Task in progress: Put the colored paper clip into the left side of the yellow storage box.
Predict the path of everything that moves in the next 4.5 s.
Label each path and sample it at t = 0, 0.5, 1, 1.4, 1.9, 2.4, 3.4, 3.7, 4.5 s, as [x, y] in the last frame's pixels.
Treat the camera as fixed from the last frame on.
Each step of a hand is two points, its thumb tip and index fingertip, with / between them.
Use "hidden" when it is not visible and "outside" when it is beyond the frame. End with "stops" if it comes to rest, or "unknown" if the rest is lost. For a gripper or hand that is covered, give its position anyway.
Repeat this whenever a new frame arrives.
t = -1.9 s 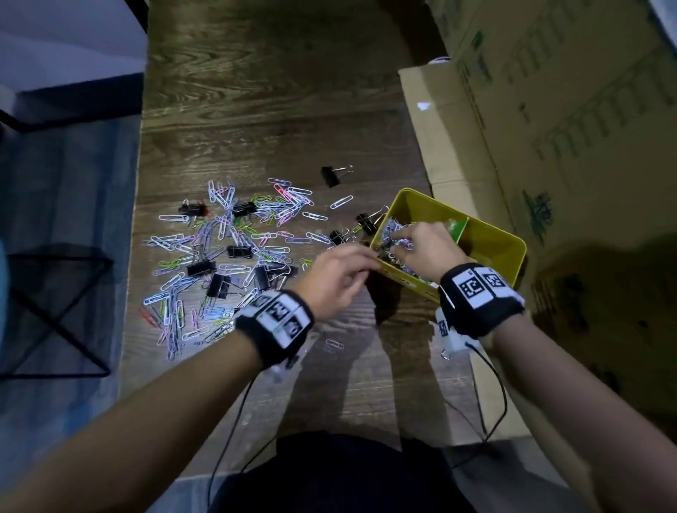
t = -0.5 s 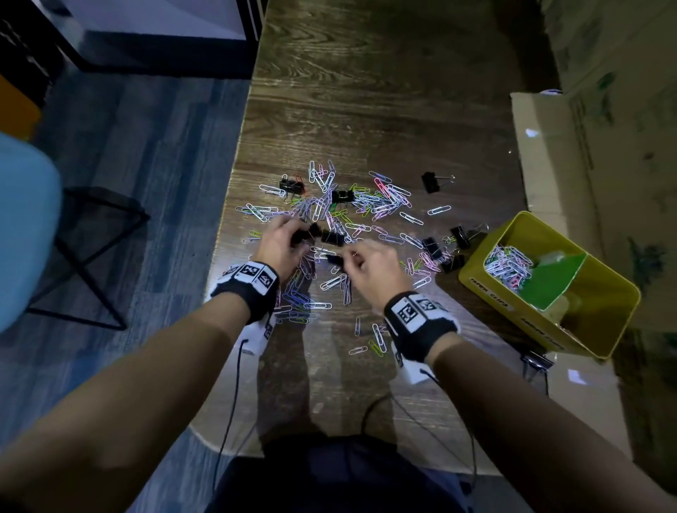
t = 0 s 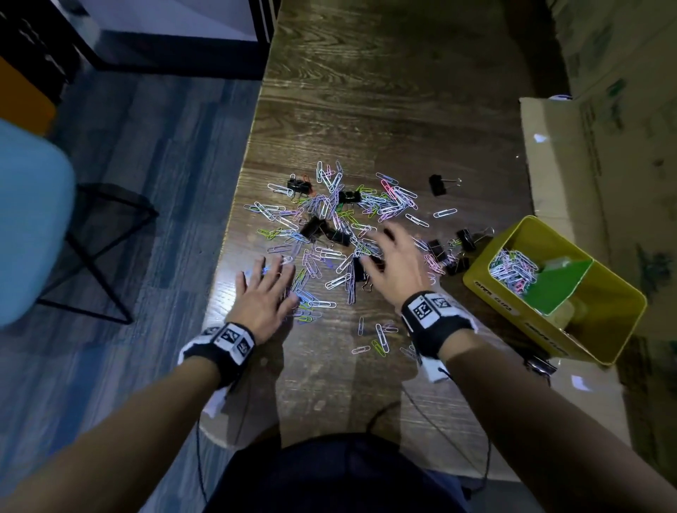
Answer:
bunch of colored paper clips: [301, 288] [317, 305] [351, 294] [324, 317] [353, 334] [371, 332] [360, 340] [355, 334] [570, 257]
black binder clip: [360, 269] [383, 261] [413, 258] [408, 256] stops
black binder clip: [377, 262] [399, 227] stops
left hand: [297, 298]/[291, 266] [312, 277]/[299, 244] [360, 299]/[354, 264] [306, 285]/[295, 256] [342, 299]/[332, 270] [355, 327]/[355, 308] [354, 337]/[357, 313] [343, 324]/[343, 309] [538, 253]/[538, 251]
right hand: [364, 257]/[369, 232] [388, 277]/[383, 260] [382, 287]/[375, 259] [349, 324]/[349, 289] [354, 311]/[360, 276] [398, 356]/[412, 343] [370, 343]/[368, 317] [390, 339]/[381, 328] [556, 280]/[580, 262]

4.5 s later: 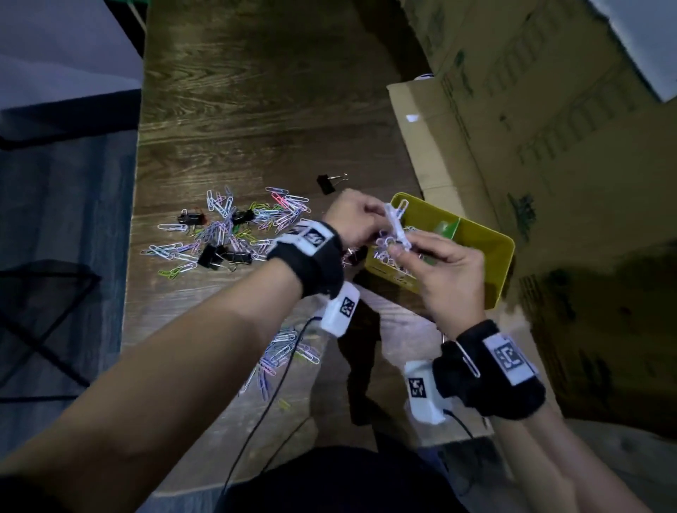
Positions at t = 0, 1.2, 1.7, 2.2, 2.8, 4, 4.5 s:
bunch of colored paper clips: [277, 358] [282, 353] [240, 366] [246, 373] [245, 369] [444, 231] [406, 241]
left hand: [395, 227]/[395, 225] [283, 361]/[287, 328] [277, 388]/[259, 338] [269, 371]/[260, 334] [251, 354]/[256, 348] [406, 249]/[412, 250] [311, 249]/[318, 243]
right hand: [391, 250]/[401, 230] [332, 297]/[328, 291] [276, 416]/[287, 332] [279, 379]/[278, 321] [295, 346]/[293, 346] [439, 243]/[451, 224] [400, 245]/[399, 228]

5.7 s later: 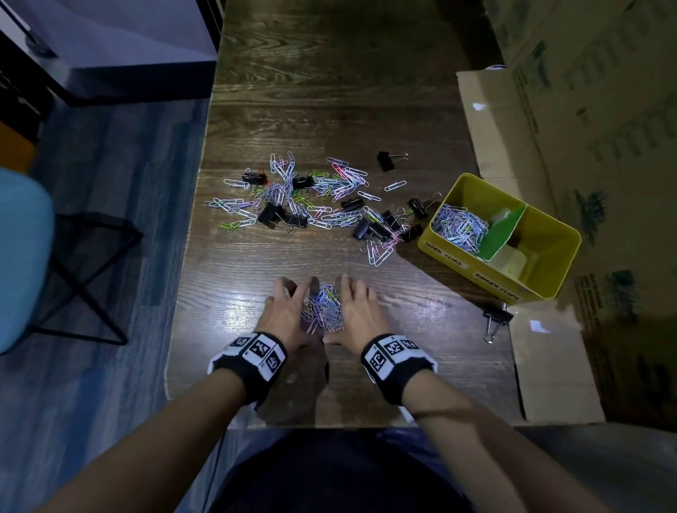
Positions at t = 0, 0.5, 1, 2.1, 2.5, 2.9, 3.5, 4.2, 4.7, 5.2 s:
bunch of colored paper clips: [323, 309] [318, 317] [326, 304] [490, 208] [458, 219] hidden hidden hidden hidden hidden
left hand: [318, 342]/[310, 279] [313, 319]/[318, 312] [303, 304]/[304, 299] [460, 207]/[466, 210] [351, 251]/[357, 249] [296, 340]/[305, 313] [312, 327]/[330, 315] [314, 342]/[323, 329] [308, 326]/[321, 307] [305, 316]/[310, 312]
right hand: [324, 336]/[347, 275] [336, 323]/[337, 321] [341, 311]/[341, 299] [490, 217]/[497, 202] [450, 232]/[451, 207] [364, 333]/[349, 308] [343, 328]/[338, 321] [348, 326]/[338, 319] [352, 331]/[341, 321] [357, 329]/[354, 325]

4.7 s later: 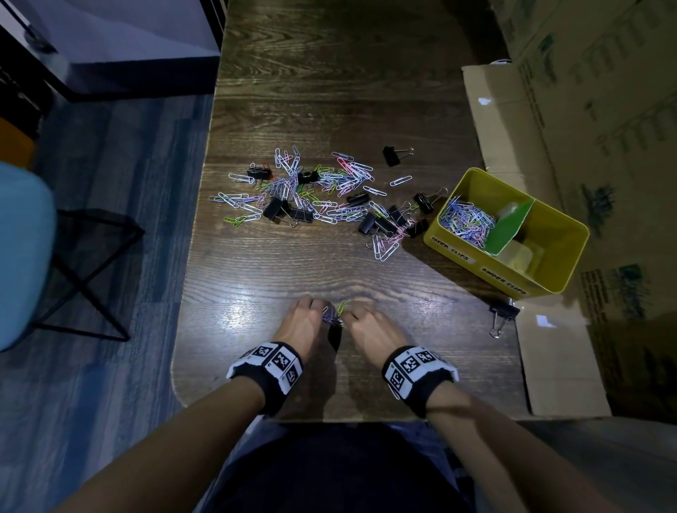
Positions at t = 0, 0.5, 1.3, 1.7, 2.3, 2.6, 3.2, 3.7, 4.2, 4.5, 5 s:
yellow storage box: [507, 233] [507, 233] [507, 233] [507, 233] [507, 233] [507, 233] [525, 213] [533, 212] stops
bunch of colored paper clips: [333, 313] [342, 315] [368, 315] [393, 293] [489, 214] [473, 215] hidden hidden hidden hidden hidden
black binder clip: [367, 223] [367, 223] [367, 223] [367, 223] [373, 226] [376, 228] [382, 231] [346, 237] [305, 229] stops
black binder clip: [397, 215] [397, 215] [397, 215] [397, 215] [397, 215] [397, 215] [397, 215] [397, 215] [397, 215] [406, 215] [363, 196]
black binder clip: [417, 227] [417, 227] [417, 227] [417, 227] [417, 227] [417, 227] [417, 227] [418, 224] [420, 243] [433, 253] [444, 257]
left hand: [314, 321]/[327, 302] [311, 310]/[316, 307] [350, 304]/[337, 306] [345, 283]/[346, 294] [488, 195]/[494, 201] [457, 186]/[470, 190] [387, 241]/[388, 219] [348, 248]/[348, 225] [387, 213]/[391, 197] [411, 218]/[411, 199] [348, 198]/[348, 189]
right hand: [358, 326]/[347, 316] [364, 323]/[360, 320] [376, 321]/[372, 318] [399, 298]/[395, 296] [505, 218]/[497, 220] [504, 218]/[487, 213] [497, 240]/[482, 225] [425, 233]/[422, 217] [426, 237]/[429, 229] [440, 259]/[440, 244] [410, 230]/[419, 206]

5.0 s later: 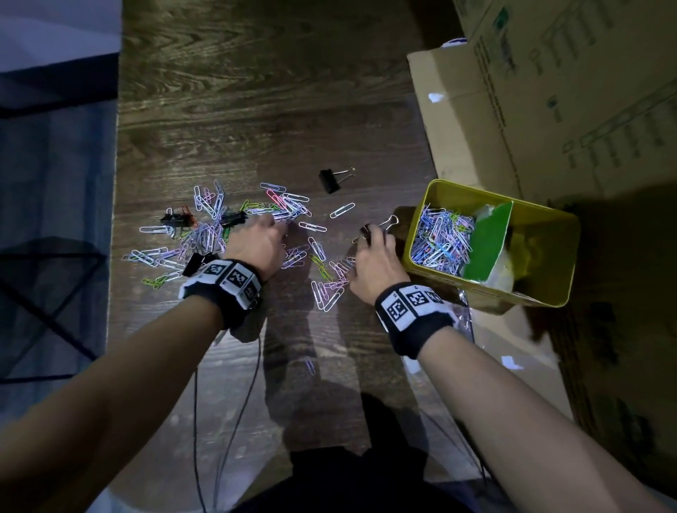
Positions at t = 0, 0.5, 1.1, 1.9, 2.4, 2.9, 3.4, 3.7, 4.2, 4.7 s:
bunch of colored paper clips: [329, 283] [332, 285] [332, 312] [322, 358] [316, 365] [314, 370] [320, 366] [322, 363] [442, 284] [465, 230]
black binder clip: [298, 236] [247, 219] stops
black binder clip: [369, 233] [392, 222] stops
left hand: [279, 243]/[281, 228] [351, 241]/[354, 210] [319, 293]/[334, 273] [309, 328]/[310, 291] [302, 378]/[290, 322] [301, 376]/[307, 352] [301, 373]/[298, 361] [289, 378]/[292, 377] [412, 260]/[412, 264] [429, 220]/[449, 210]
right hand: [353, 274]/[364, 241] [359, 293]/[358, 247] [356, 340]/[347, 298] [328, 376]/[342, 314] [316, 386]/[339, 329] [327, 382]/[321, 352] [328, 374]/[330, 349] [336, 369]/[337, 353] [450, 303]/[462, 280] [467, 225]/[472, 210]

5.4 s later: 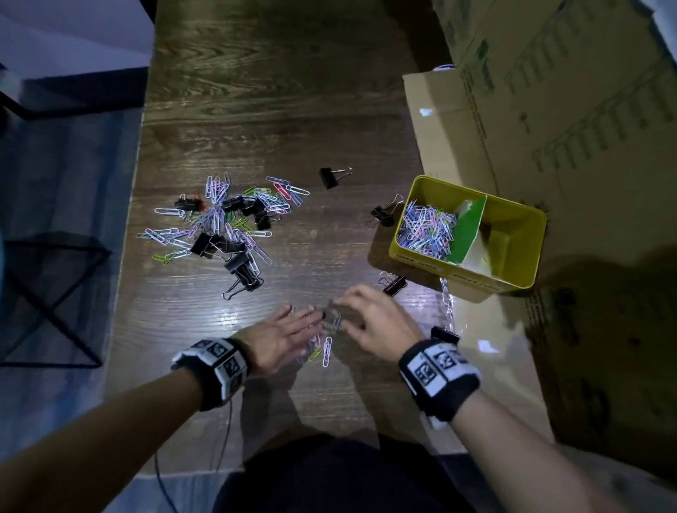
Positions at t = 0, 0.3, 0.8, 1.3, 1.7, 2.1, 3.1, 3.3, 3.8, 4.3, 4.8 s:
bunch of colored paper clips: [320, 344] [305, 339] [304, 337] [304, 336] [302, 327] [303, 284] [421, 217] [417, 223] hidden hidden hidden
few colored paper clips: hidden hidden hidden hidden [314, 353] [314, 353] [314, 353] [314, 353] [320, 359] [315, 357] [336, 335]
left hand: [309, 346]/[325, 323] [280, 363]/[295, 313] [288, 346]/[305, 316] [286, 337]/[300, 326] [287, 339]/[286, 333] [299, 295]/[298, 290] [384, 220]/[404, 226] [340, 272]/[348, 274] [308, 366]/[320, 344] [300, 357]/[308, 343] [297, 320]/[297, 322]
right hand: [340, 321]/[333, 297] [300, 373]/[333, 312] [307, 357]/[311, 320] [316, 347]/[308, 344] [313, 341]/[316, 328] [346, 310]/[350, 295] [419, 236]/[422, 208] [406, 232]/[406, 211] [316, 370]/[324, 353] [334, 367]/[325, 360] [340, 350]/[336, 348]

